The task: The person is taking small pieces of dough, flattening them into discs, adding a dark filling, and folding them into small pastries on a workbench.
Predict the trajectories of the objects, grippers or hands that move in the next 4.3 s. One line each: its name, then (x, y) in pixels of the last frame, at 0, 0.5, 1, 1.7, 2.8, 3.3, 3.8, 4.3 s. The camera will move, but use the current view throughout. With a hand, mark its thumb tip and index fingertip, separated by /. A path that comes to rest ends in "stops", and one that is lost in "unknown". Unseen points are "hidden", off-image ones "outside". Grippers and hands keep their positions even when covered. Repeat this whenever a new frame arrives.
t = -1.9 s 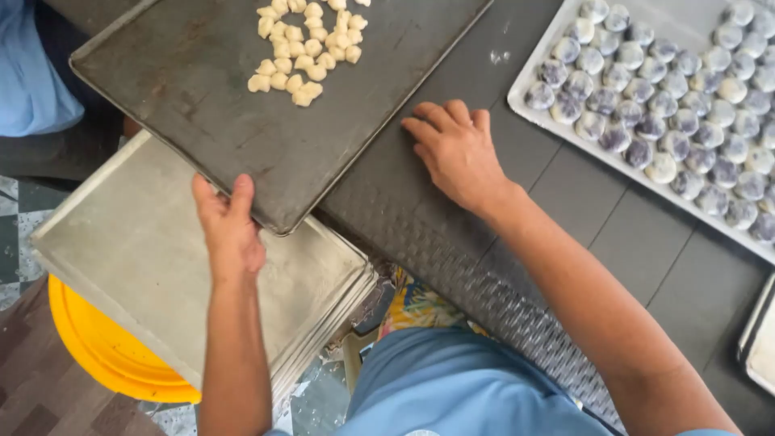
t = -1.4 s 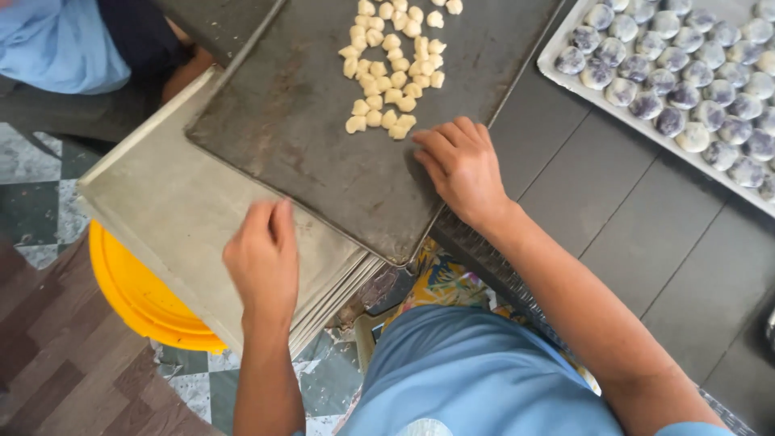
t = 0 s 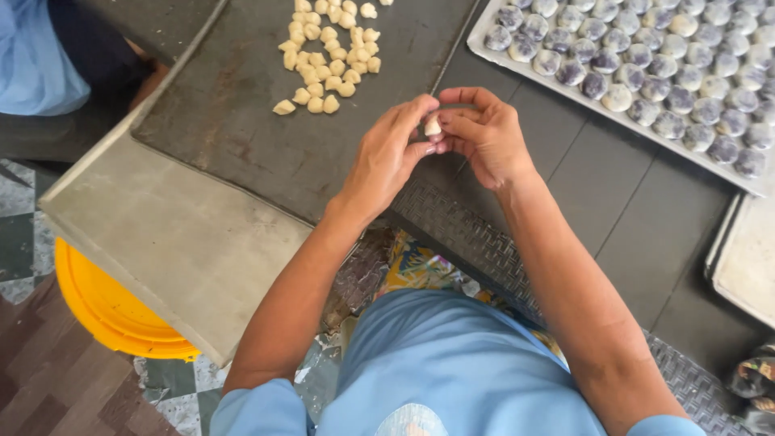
pale dough piece: (432, 125) (527, 154) (626, 184) stops
pale dough piece: hidden hidden hidden (508, 89) (623, 136) stops
pale dough piece: hidden hidden hidden hidden hidden hidden (451, 87) (462, 108)
pale dough piece: hidden hidden hidden hidden hidden hidden (521, 70) (557, 115)
left hand: (438, 147)/(439, 101) (415, 130)/(418, 134) (320, 52)/(332, 45) outside (487, 117)/(490, 123) (362, 43)/(350, 58) (437, 78)/(472, 74) (353, 64)/(355, 53)
right hand: (441, 121)/(444, 98) (571, 150)/(565, 171) (401, 39)/(382, 31) (510, 26)/(503, 68) (694, 84)/(682, 67) (382, 57)/(378, 18) (510, 51)/(508, 27) (368, 77)/(372, 59)

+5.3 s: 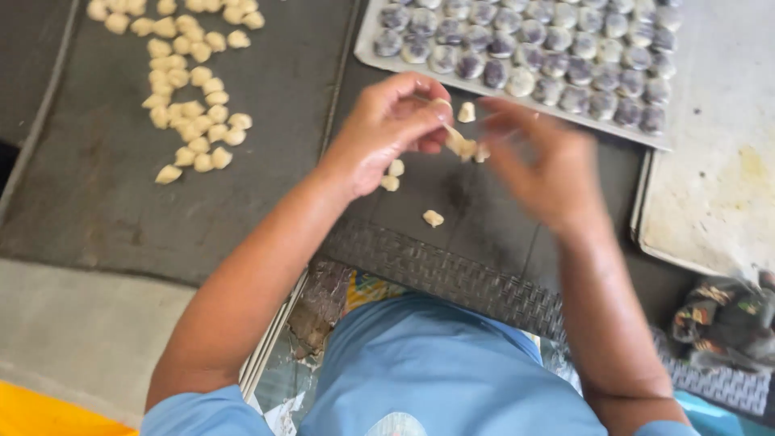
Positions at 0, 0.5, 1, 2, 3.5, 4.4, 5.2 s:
pale dough piece: hidden hidden (508, 215) (469, 242) stops
pale dough piece: hidden (508, 190) (548, 183) stops
pale dough piece: hidden hidden hidden hidden (307, 165) (387, 215) (387, 215)
pale dough piece: hidden hidden hidden hidden (411, 125) (452, 98) (452, 98)
left hand: (446, 111)/(444, 106) (474, 168)/(515, 151) (464, 210)/(501, 187) (345, 165)/(349, 155) (260, 175)/(267, 156) (204, 90)/(192, 74) (203, 90)/(222, 77)
right hand: (494, 149)/(492, 106) (514, 186)/(518, 155) (549, 184)/(554, 180) (433, 90)/(389, 59) (393, 124)/(355, 112) (291, 119)/(295, 97) (250, 106)/(222, 104)

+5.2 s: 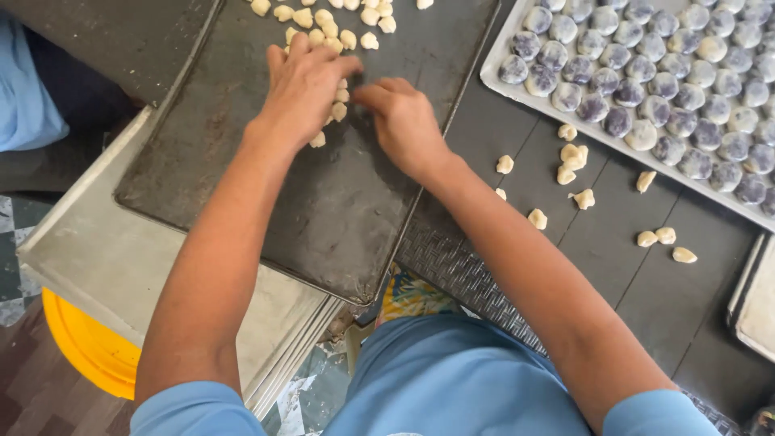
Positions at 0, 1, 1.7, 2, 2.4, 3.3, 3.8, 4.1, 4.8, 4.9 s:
pale dough piece: (527, 256) (527, 256) (527, 256) (527, 256) (527, 256) (527, 256) (529, 253) (530, 252) (633, 287) (648, 292)
pale dough piece: (557, 279) (557, 279) (557, 279) (557, 279) (557, 279) (584, 293) (609, 314) stops
pale dough piece: hidden hidden (566, 157) (744, 268) (682, 333) (657, 329) stops
left hand: (336, 80)/(357, 71) (316, 102)/(327, 92) (382, 160)/(379, 158) (529, 237)/(560, 227) (386, 229)/(397, 220) (614, 305)/(622, 298) (611, 293)/(625, 270) (553, 259)/(543, 252) (667, 292)/(675, 295) (661, 290)/(692, 286)
right hand: (379, 105)/(355, 98) (417, 131)/(394, 111) (579, 161)/(578, 149) (756, 277)/outside (703, 342)/(712, 339) (709, 281)/(710, 253) (640, 262)/(656, 242) (562, 234)/(564, 225) (747, 290)/(737, 263) (740, 259)/(745, 232)

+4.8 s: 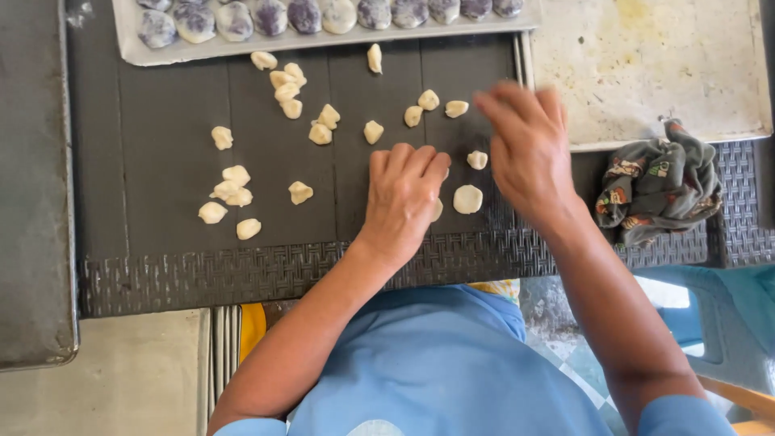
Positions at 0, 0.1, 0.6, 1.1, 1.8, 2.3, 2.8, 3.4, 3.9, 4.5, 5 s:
pale dough piece: (419, 179) (434, 175) stops
pale dough piece: (457, 108) (457, 108) (477, 108) (499, 109) (489, 131) stops
pale dough piece: (300, 191) (300, 191) (300, 191) (300, 191) (300, 191) (300, 191) (300, 191) (328, 208) (350, 215) stops
pale dough piece: (413, 115) (413, 115) (413, 115) (413, 115) (413, 115) (398, 131) (401, 128) stops
pale dough piece: (373, 132) (373, 132) (373, 132) (373, 132) (373, 132) (389, 154) (387, 170) stops
pale dough piece: (320, 133) (320, 133) (320, 133) (320, 133) (320, 133) (320, 133) (320, 133) (376, 221) (379, 227) (385, 220) (385, 220)
left hand: (438, 168)/(443, 167) (427, 171)/(442, 152) (366, 116)/(373, 111) (441, 93)/(453, 94) (349, 94)/(374, 73) (381, 147)/(375, 152) (289, 187)/(279, 168) (315, 218)/(314, 207) (279, 240)/(271, 212) (245, 234)/(237, 229) (333, 175)/(339, 175)
right hand: (500, 117)/(475, 98) (480, 90)/(462, 63) (422, 112)/(406, 83) (504, 105)/(504, 102) (485, 44)/outside (384, 36)/(369, 16) (357, 98)/(334, 83) (374, 223)/(372, 218) (330, 160)/(293, 140) (315, 130)/(319, 126) (332, 63)/(331, 66)

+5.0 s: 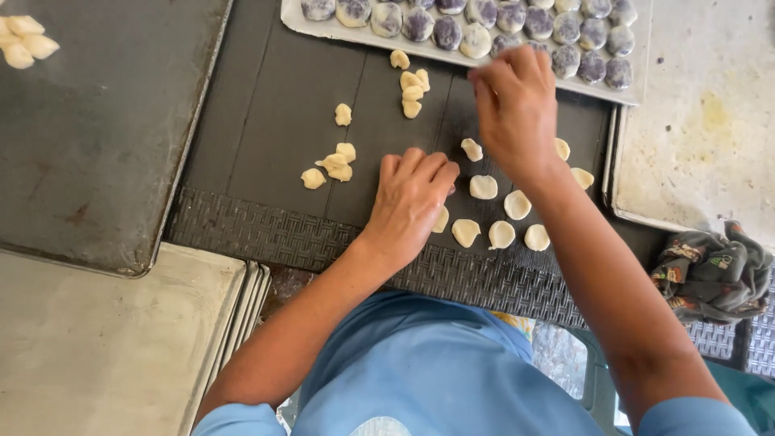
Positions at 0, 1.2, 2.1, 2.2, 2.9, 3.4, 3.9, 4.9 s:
pale dough piece: (343, 114) (343, 114) (343, 114) (343, 114) (342, 171) (348, 167) (355, 163) (355, 163)
pale dough piece: (312, 178) hidden (310, 183) (312, 180) (346, 198) stops
pale dough piece: (345, 151) (411, 164) hidden hidden hidden hidden (409, 177) (409, 177)
pale dough piece: (411, 108) (411, 108) (411, 108) (411, 108) (411, 108) (411, 108) (451, 89) (475, 110)
left hand: (443, 176)/(451, 177) (341, 156)/(346, 159) (293, 188)/(289, 163) (307, 191)/(292, 168) (286, 208)/(296, 179) (256, 177)/(246, 146) (350, 117)/(342, 105) (418, 119)/(437, 89)
right hand: (478, 79)/(475, 81) (417, 150)/(406, 150) (328, 152)/(313, 134) (328, 152)/(328, 138) (314, 95)/(295, 76) (335, 117)/(306, 96) (461, 90)/(462, 61) (511, 33)/(491, 28)

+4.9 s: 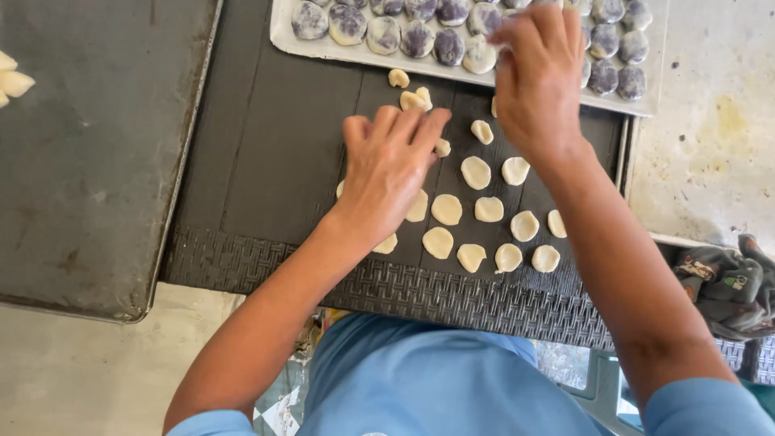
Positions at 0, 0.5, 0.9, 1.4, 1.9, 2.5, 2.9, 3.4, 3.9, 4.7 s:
pale dough piece: (398, 78) (398, 78) (380, 95) (353, 119) (322, 148) (300, 166) (300, 166) (291, 188) (294, 211) (294, 211)
pale dough piece: (420, 98) (420, 98) (420, 98) (420, 98) (354, 134) stops
left hand: (420, 146)/(440, 119) (306, 120)/(330, 100) (296, 119)/(301, 82) (390, 95)/(395, 99) (294, 148)/(305, 144) (269, 176)/(270, 144) (262, 179)/(265, 153) (284, 196)/(277, 193) (250, 236)/(237, 203) (257, 229)/(228, 200)
right hand: (518, 54)/(497, 50) (438, 73)/(405, 48) (364, 77)/(347, 54) (431, 92)/(431, 87) (375, 99)/(345, 89) (340, 85)/(306, 61) (392, 72)/(399, 75) (310, 157)/(308, 151) (242, 99)/(221, 77) (503, 97)/(511, 97)

